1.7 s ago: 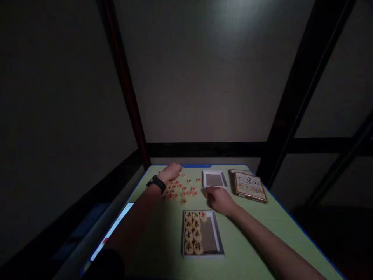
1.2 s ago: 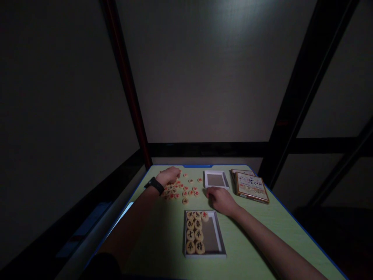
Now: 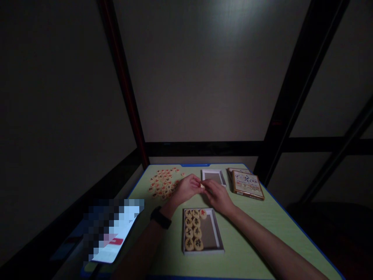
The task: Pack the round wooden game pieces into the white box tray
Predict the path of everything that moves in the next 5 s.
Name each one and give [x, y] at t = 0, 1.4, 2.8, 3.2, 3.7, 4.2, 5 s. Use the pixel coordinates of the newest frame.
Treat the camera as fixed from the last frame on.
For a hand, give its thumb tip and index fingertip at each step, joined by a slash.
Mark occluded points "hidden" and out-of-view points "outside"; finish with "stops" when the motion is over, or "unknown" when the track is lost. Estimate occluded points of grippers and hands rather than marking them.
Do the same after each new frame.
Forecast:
left hand: [204, 191]/[199, 183] [189, 181]/[188, 179] [192, 190]/[191, 189] [183, 190]/[185, 190] [183, 191]/[187, 192] [185, 189]/[187, 188] [199, 183]/[200, 191]
right hand: [203, 189]/[199, 185] [209, 192]/[202, 191] [193, 175]/[188, 174] [165, 174]/[162, 174] [160, 174]/[158, 171] unknown

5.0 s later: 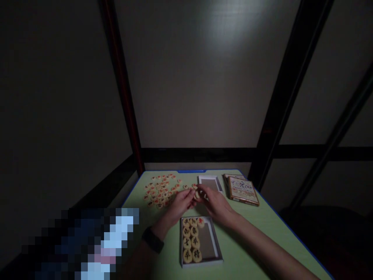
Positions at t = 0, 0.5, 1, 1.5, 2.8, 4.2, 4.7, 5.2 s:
round wooden piece with red character: [198, 194] [202, 197] [200, 200] [207, 216] [208, 222] hidden hidden hidden
round wooden piece with red character: hidden [196, 196] [196, 200] [194, 194] [196, 199] hidden [208, 221] [208, 221]
left hand: [197, 190]/[198, 198] [198, 200]/[196, 193] [199, 203]/[197, 198] [197, 198]/[194, 192] [198, 200]/[198, 195] [188, 186]/[190, 189] [173, 177]/[172, 179] [163, 185]/[165, 185]
right hand: [200, 198]/[195, 188] [202, 200]/[197, 194] [197, 205]/[198, 199] [209, 220]/[207, 221] [201, 207]/[197, 197] [210, 222]/[206, 217] [212, 218]/[209, 212] [214, 210]/[209, 210]

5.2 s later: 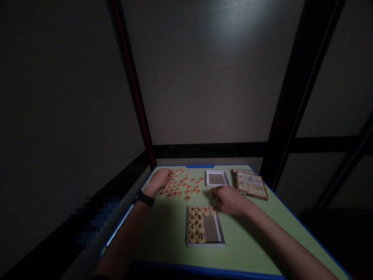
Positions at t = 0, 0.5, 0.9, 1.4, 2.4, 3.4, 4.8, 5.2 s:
round wooden piece with red character: hidden hidden hidden hidden [209, 184] hidden [209, 195] [207, 220]
left hand: [172, 178]/[174, 178] [172, 176]/[176, 175] [174, 173]/[176, 175] [203, 179]/[204, 179] [207, 185]/[212, 184] [205, 192]/[204, 184] [198, 198]/[199, 190] [191, 195]/[195, 188]
right hand: [219, 202]/[215, 201] [219, 199]/[215, 199] [219, 199]/[215, 199] [220, 197]/[216, 197] [207, 190]/[206, 179] unknown

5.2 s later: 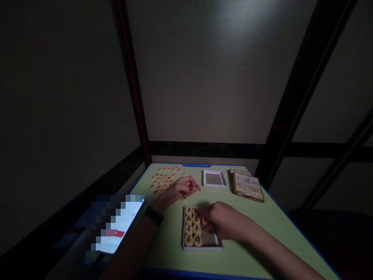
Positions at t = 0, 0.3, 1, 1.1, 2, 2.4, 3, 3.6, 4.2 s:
round wooden piece with red character: hidden [210, 218] [212, 210] [210, 217] [202, 220] stops
left hand: [189, 195]/[193, 188] [192, 194]/[194, 190] [203, 212]/[203, 205] [203, 215]/[205, 207] [199, 198]/[203, 198] [200, 199]/[203, 199] [199, 199]/[203, 198] [198, 194]/[201, 192] [163, 178]/[165, 180]
right hand: [210, 227]/[206, 227] [213, 223]/[210, 224] [210, 220]/[210, 211] [211, 227]/[210, 219] [210, 224]/[204, 220] [213, 223]/[206, 220] [213, 222]/[207, 221] [208, 210]/[210, 210] [207, 193]/[210, 196]

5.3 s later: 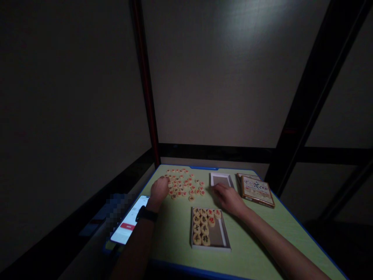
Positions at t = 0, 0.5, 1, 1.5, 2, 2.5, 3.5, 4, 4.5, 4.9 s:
round wooden piece with red character: hidden hidden hidden [193, 173] [217, 183] [214, 195] [211, 201] [215, 196] stops
round wooden piece with red character: hidden hidden hidden hidden [211, 185] [207, 193] [207, 200] [207, 194] stops
left hand: [165, 183]/[168, 183] [172, 184]/[176, 182] [177, 187]/[181, 185] [185, 178]/[188, 179] [212, 186]/[212, 185] [207, 201]/[206, 190] [209, 207]/[208, 194] [209, 199]/[208, 192] [208, 200]/[211, 191] [208, 197]/[212, 191]
right hand: [216, 192]/[211, 192] [203, 185]/[200, 187] [193, 179]/[190, 182] [196, 180]/[189, 172] [218, 188]/[215, 178] [213, 199]/[209, 191] [209, 207]/[206, 196] [214, 199]/[211, 194] stops

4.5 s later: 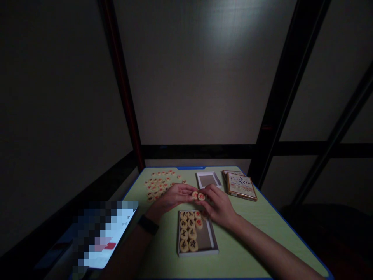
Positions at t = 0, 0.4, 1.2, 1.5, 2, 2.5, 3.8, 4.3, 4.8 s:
round wooden piece with red character: [201, 197] [202, 195] [202, 197] [207, 221] [206, 223] hidden [206, 223] hidden hidden
round wooden piece with red character: [195, 195] [195, 195] [193, 189] [191, 188] [192, 190] [194, 190] [201, 198] [207, 218] [205, 222]
left hand: [195, 202]/[197, 192] [195, 199]/[198, 191] [195, 192]/[195, 186] [194, 191]/[193, 185] [195, 193]/[194, 186] [195, 193]/[195, 188] [197, 203]/[202, 194] [195, 192]/[196, 187] [194, 190]/[195, 186]
right hand: [199, 201]/[198, 194] [200, 199]/[199, 194] [200, 201]/[199, 196] [207, 229]/[207, 222] [208, 234]/[211, 230] [207, 226]/[204, 221] [203, 202]/[199, 198] [210, 225]/[205, 222] [211, 228]/[205, 224]

